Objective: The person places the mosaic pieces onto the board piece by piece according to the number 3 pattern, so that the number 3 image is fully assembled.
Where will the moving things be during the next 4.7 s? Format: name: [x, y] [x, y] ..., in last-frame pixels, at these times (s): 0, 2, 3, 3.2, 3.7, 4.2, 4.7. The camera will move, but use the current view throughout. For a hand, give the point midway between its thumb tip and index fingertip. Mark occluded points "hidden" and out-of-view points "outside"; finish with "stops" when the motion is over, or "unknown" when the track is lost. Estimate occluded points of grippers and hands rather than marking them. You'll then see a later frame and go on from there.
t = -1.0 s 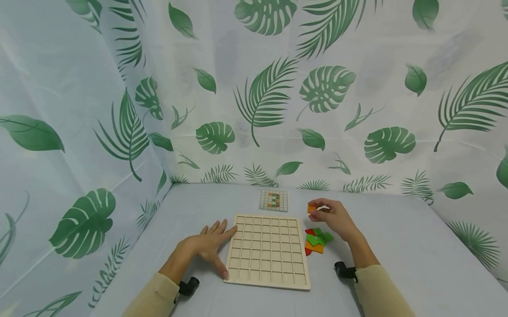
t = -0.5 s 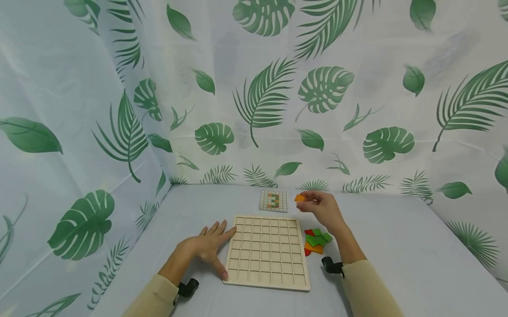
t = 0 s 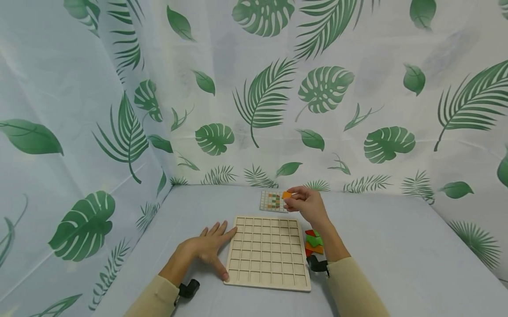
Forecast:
orange square tile: [287, 195] [258, 225] [257, 229] stops
right hand: [294, 196] [266, 224] [264, 228] [264, 229] [264, 229] [273, 220] [300, 209]

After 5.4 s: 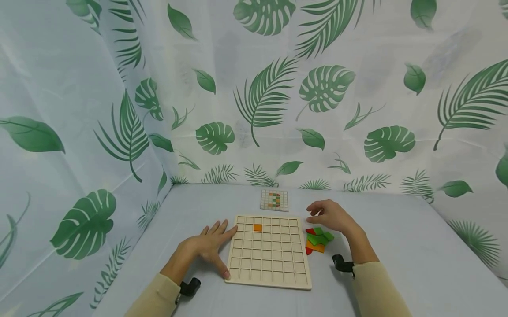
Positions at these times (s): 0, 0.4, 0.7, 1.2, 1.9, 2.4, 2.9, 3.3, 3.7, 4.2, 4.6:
green square tile: [329, 236] [329, 236] [329, 236] [328, 237] [331, 233] [329, 224] [319, 211] [306, 204] [297, 204] [279, 203] [269, 209]
right hand: [314, 215] [327, 224] [332, 233] [337, 238] [338, 234] [334, 223] [324, 212] [313, 205] [303, 204] [287, 204] [276, 209]

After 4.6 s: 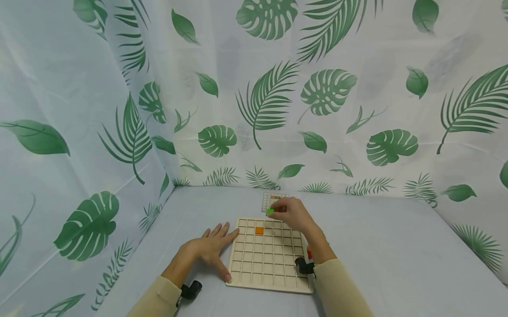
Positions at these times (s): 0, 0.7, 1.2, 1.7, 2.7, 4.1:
green square tile: [271, 211] [270, 219] [270, 229] stops
right hand: [277, 212] [278, 218] [277, 228] [276, 231] [275, 232] [313, 223]

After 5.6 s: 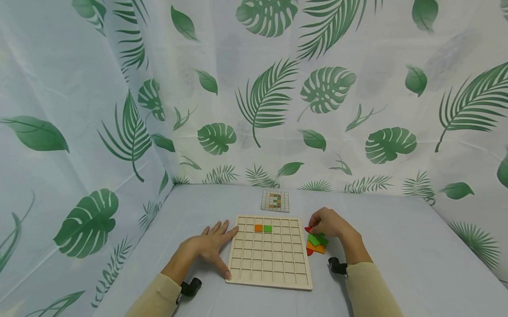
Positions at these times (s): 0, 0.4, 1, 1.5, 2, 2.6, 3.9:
red quarter-circle tile: [309, 230] [307, 229] [304, 216] [298, 217] [290, 217] [284, 213] [277, 215]
right hand: [317, 231] [316, 229] [310, 212] [302, 211] [296, 214] [289, 212] [284, 212]

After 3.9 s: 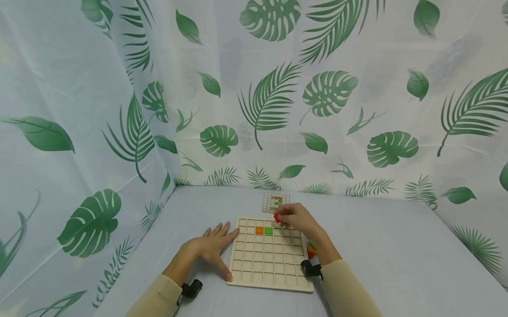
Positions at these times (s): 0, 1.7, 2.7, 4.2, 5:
red quarter-circle tile: [278, 217] [276, 231] stops
right hand: [285, 214] [284, 229] [284, 233] [316, 220] [325, 230]

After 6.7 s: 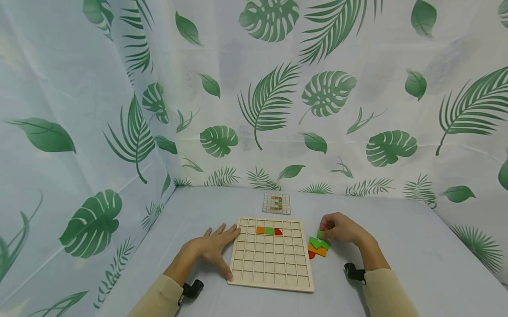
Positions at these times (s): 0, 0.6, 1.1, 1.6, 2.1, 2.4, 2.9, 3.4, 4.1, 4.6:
green square tile: [321, 234] [312, 220] [296, 217] [287, 219] [279, 226] [278, 233] [279, 238] stops
right hand: [329, 234] [319, 218] [304, 214] [294, 216] [287, 223] [286, 230] [287, 234] [288, 238] stops

